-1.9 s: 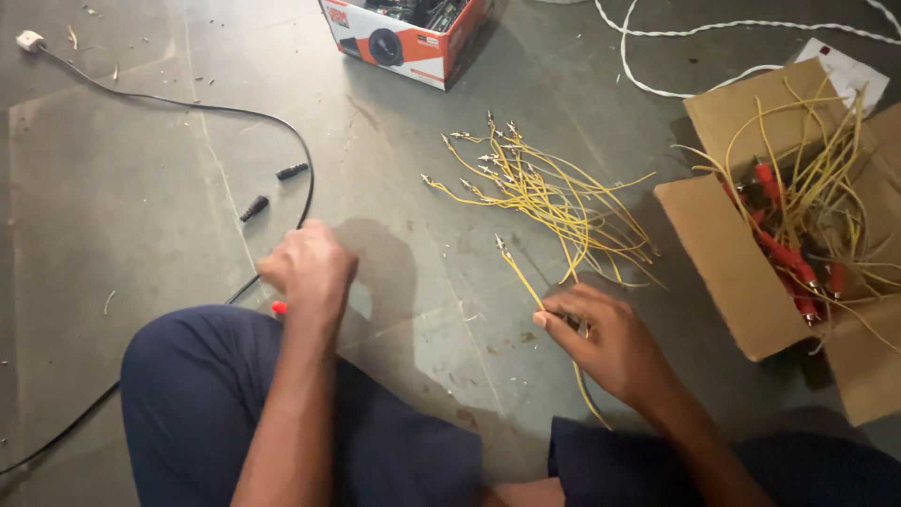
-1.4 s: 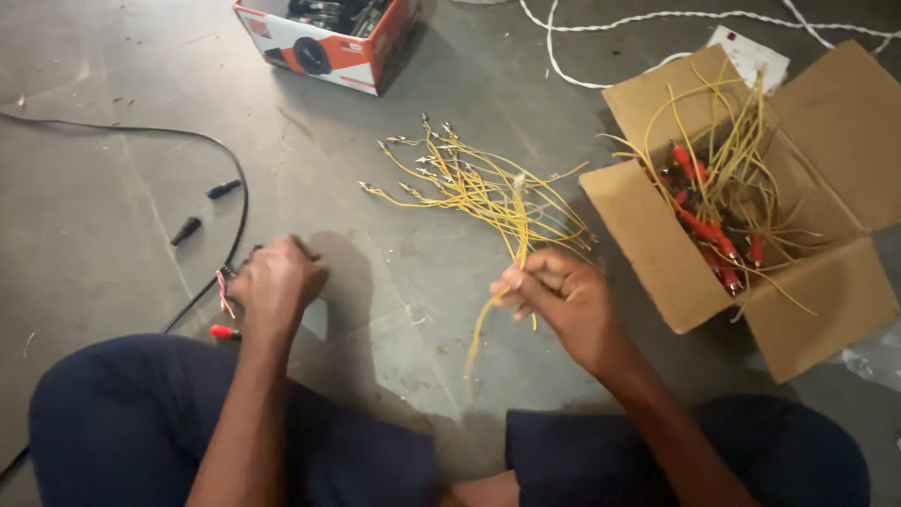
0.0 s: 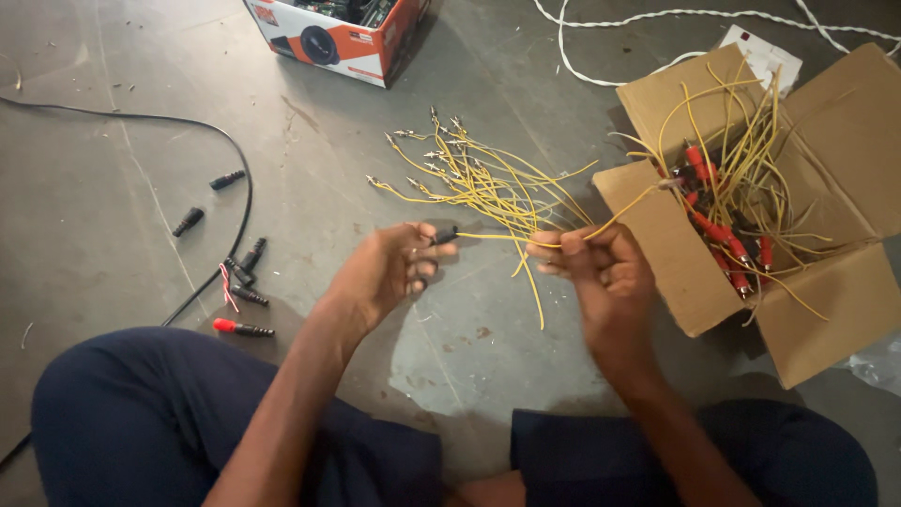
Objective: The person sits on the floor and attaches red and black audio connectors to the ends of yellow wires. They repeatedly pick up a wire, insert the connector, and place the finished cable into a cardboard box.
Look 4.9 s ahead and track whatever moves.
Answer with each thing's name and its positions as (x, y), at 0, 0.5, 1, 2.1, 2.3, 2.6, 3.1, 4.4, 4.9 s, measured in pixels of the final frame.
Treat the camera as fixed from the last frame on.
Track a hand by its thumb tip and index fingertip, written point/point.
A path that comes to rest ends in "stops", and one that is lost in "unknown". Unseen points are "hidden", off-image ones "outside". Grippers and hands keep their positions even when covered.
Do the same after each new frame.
yellow wire with metal plug: (563, 244) (530, 260) (537, 254) (516, 275) (519, 300) (549, 297) (564, 288) (554, 302) (554, 300)
black connector sleeve: (443, 235) (496, 277) (510, 267) (545, 245) (542, 249) (525, 255) (522, 264) (527, 289) (527, 286)
left hand: (422, 239)/(429, 235) (475, 282)/(485, 277) (488, 272)/(497, 261) (504, 295)/(500, 305) (504, 322)/(492, 342) (489, 293)/(498, 293) (480, 253)/(487, 242) (480, 281)/(494, 270) (483, 277)/(496, 272)
right hand: (575, 237)/(568, 240) (532, 252)/(526, 255) (558, 243)/(535, 238) (553, 247)/(533, 230) (553, 248)/(546, 245) (528, 261)/(524, 249) (508, 275)/(514, 255) (501, 291)/(504, 278) (501, 290)/(500, 280)

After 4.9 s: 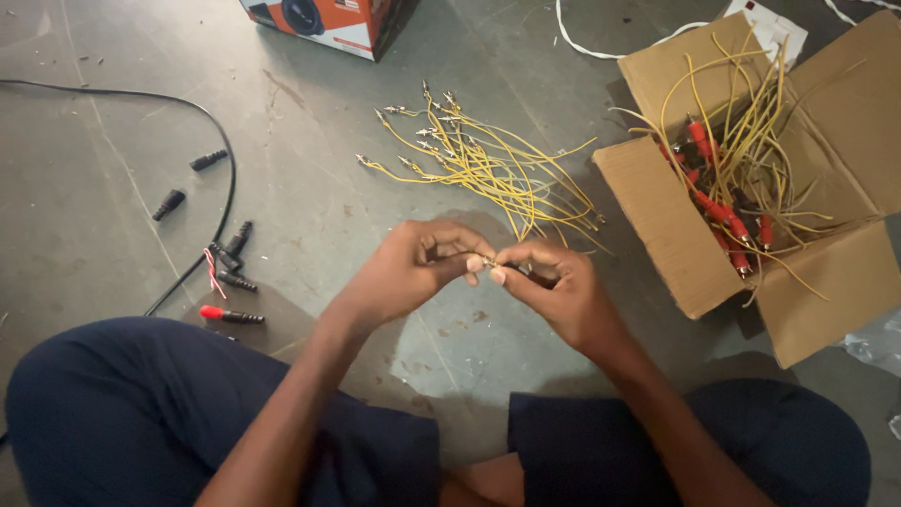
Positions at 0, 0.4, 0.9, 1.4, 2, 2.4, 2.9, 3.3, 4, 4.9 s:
yellow wire with metal plug: (552, 286) (554, 283) (555, 285) (550, 293) (537, 319) (542, 299) (500, 314) (406, 284) (396, 264) (392, 283)
black connector sleeve: (524, 272) (519, 260) (506, 263) (509, 254) (498, 262) (498, 249) (487, 256) (482, 256) (494, 275) (490, 265)
left hand: (479, 263)/(491, 257) (475, 249)/(483, 238) (478, 257)/(486, 252) (476, 241)/(491, 232) (478, 248)/(493, 241) (475, 234)/(491, 224) (485, 245)/(504, 240) (491, 265)/(497, 246) (492, 286)/(500, 272) (484, 274)/(494, 257)
right hand: (497, 277)/(495, 266) (507, 274)/(511, 250) (505, 265)/(496, 258) (501, 269)/(504, 242) (507, 254)/(495, 293) (499, 264)/(505, 244) (493, 269)/(500, 244) (513, 259)/(511, 240) (513, 280)/(513, 276) (507, 278)/(506, 261)

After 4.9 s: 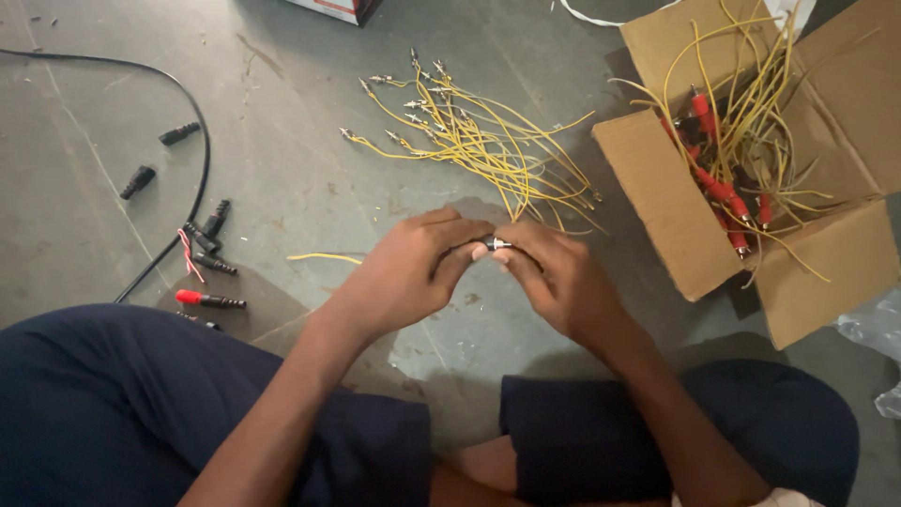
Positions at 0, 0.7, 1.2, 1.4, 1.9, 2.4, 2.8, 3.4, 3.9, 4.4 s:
yellow wire with metal plug: (380, 262) (376, 262) (416, 274) (403, 272) (416, 291) (480, 248) hidden hidden hidden hidden
black connector sleeve: (484, 244) (474, 270) (485, 266) (485, 259) (489, 263) (518, 209) hidden hidden hidden hidden
yellow wire with metal plug: (434, 158) (434, 158) (434, 158) (434, 158) (434, 158) (434, 158) (434, 158) (434, 158) (435, 195) (483, 242)
left hand: (478, 253)/(489, 235) (463, 284)/(474, 268) (468, 278)/(484, 259) (469, 273)/(482, 256) (482, 277)/(487, 263) (483, 262)/(476, 271) (491, 293)/(471, 300) (397, 209)/(389, 147) (403, 243)/(413, 227) (420, 212)/(445, 195)
right hand: (502, 257)/(501, 239) (509, 280)/(497, 265) (503, 259)/(512, 294) (503, 247)/(511, 285) (502, 249)/(503, 275) (517, 220)/(500, 229) (832, 128)/(839, 129) (655, 160)/(668, 145) (451, 271)/(448, 223) (478, 241)/(481, 246)

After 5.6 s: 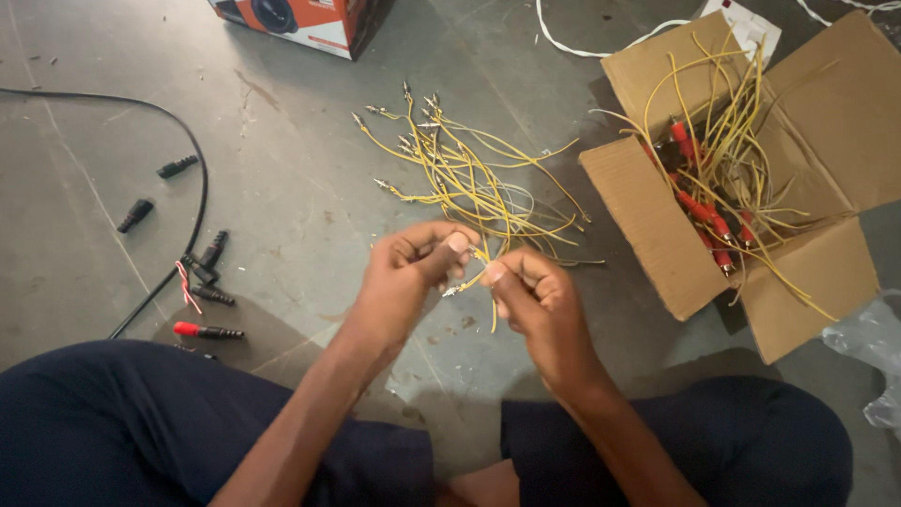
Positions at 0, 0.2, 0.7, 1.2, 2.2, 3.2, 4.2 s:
yellow wire with metal plug: (510, 282) (502, 284) (515, 313) (530, 344) (648, 237) (593, 265) (602, 264)
black connector sleeve: (214, 294) (214, 294) (214, 294) (289, 291) (454, 282) (466, 281) (455, 266)
left hand: (463, 242)/(478, 239) (468, 242)/(481, 240) (361, 252)/(350, 249) (219, 276)/(193, 273) (455, 294)/(460, 272) (464, 288)/(468, 265) (457, 275)/(460, 243)
right hand: (495, 274)/(487, 287) (493, 273)/(491, 289) (485, 296)/(483, 298) (487, 314)/(485, 309) (709, 202)/(695, 200) (633, 221)/(623, 221) (645, 230)/(645, 224)

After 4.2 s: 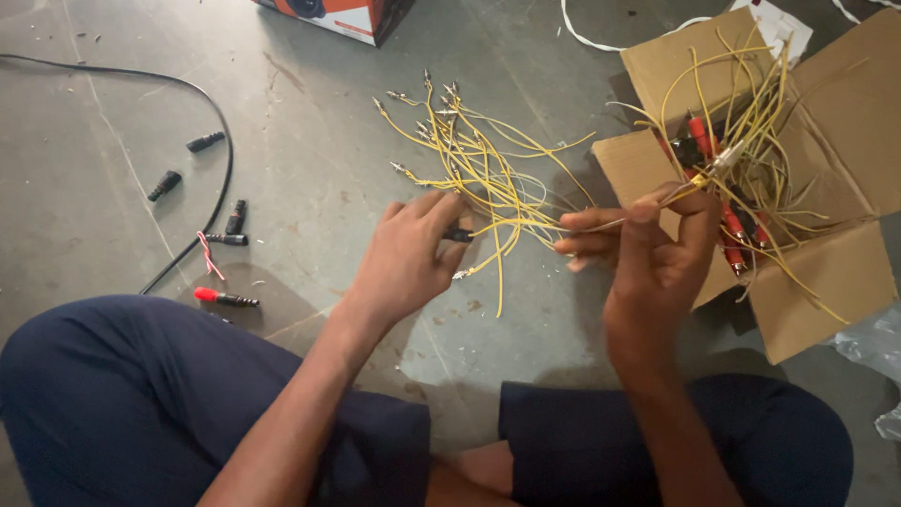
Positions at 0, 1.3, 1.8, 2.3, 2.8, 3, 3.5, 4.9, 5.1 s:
yellow wire with metal plug: (591, 228) (583, 241) (566, 250) (557, 258) (567, 255) (586, 245) (574, 255) (552, 253) (554, 253)
black connector sleeve: (456, 235) (458, 228) (464, 229) (461, 226) (458, 231) (460, 242) (459, 231) (470, 240) (474, 243)
left hand: (460, 249)/(464, 217) (460, 248)/(463, 211) (456, 247)/(480, 223) (459, 248)/(474, 212) (467, 250)/(483, 225) (479, 254)/(486, 230) (483, 252)/(481, 227) (494, 264)/(496, 244) (500, 265)/(497, 237)
right hand: (639, 203)/(641, 200) (616, 207)/(617, 205) (576, 217)/(580, 215) (499, 269)/(509, 254) (516, 250)/(519, 227) (534, 238)/(539, 221) (526, 247)/(536, 236) (523, 256)/(530, 250) (522, 255)/(528, 246)

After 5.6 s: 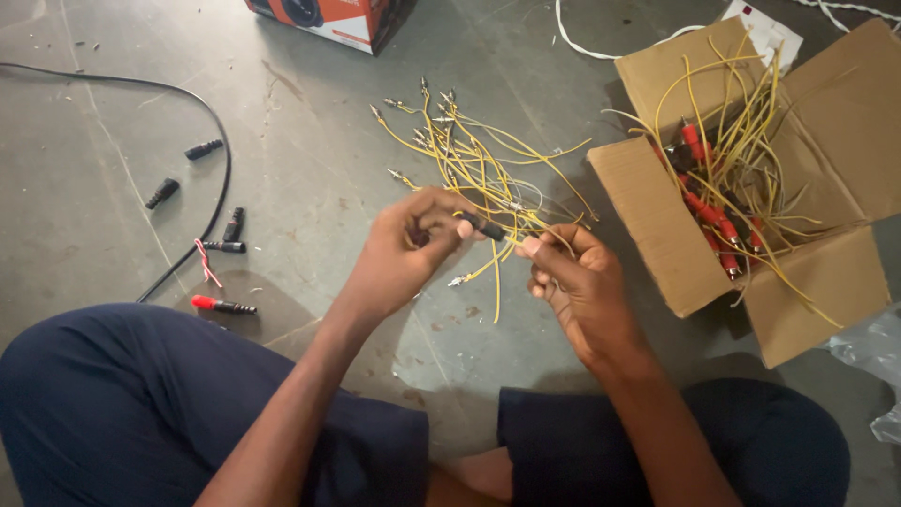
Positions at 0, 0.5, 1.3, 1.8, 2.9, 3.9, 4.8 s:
yellow wire with metal plug: (565, 246) (566, 244) (571, 241) (556, 241) (455, 247) (445, 211) (431, 198)
black connector sleeve: (486, 227) (501, 232) (507, 237) (500, 232) (481, 269) (485, 232) (490, 227)
left hand: (471, 228)/(476, 213) (465, 220)/(467, 206) (458, 228)/(463, 239) (472, 234)/(484, 217) (408, 177)/(440, 180) (465, 221)/(468, 217) (485, 234)/(492, 216)
right hand: (534, 246)/(542, 241) (535, 244)/(544, 239) (537, 239)/(551, 236) (534, 241)/(543, 244) (476, 279)/(481, 272) (505, 259)/(504, 240) (522, 243)/(514, 249)

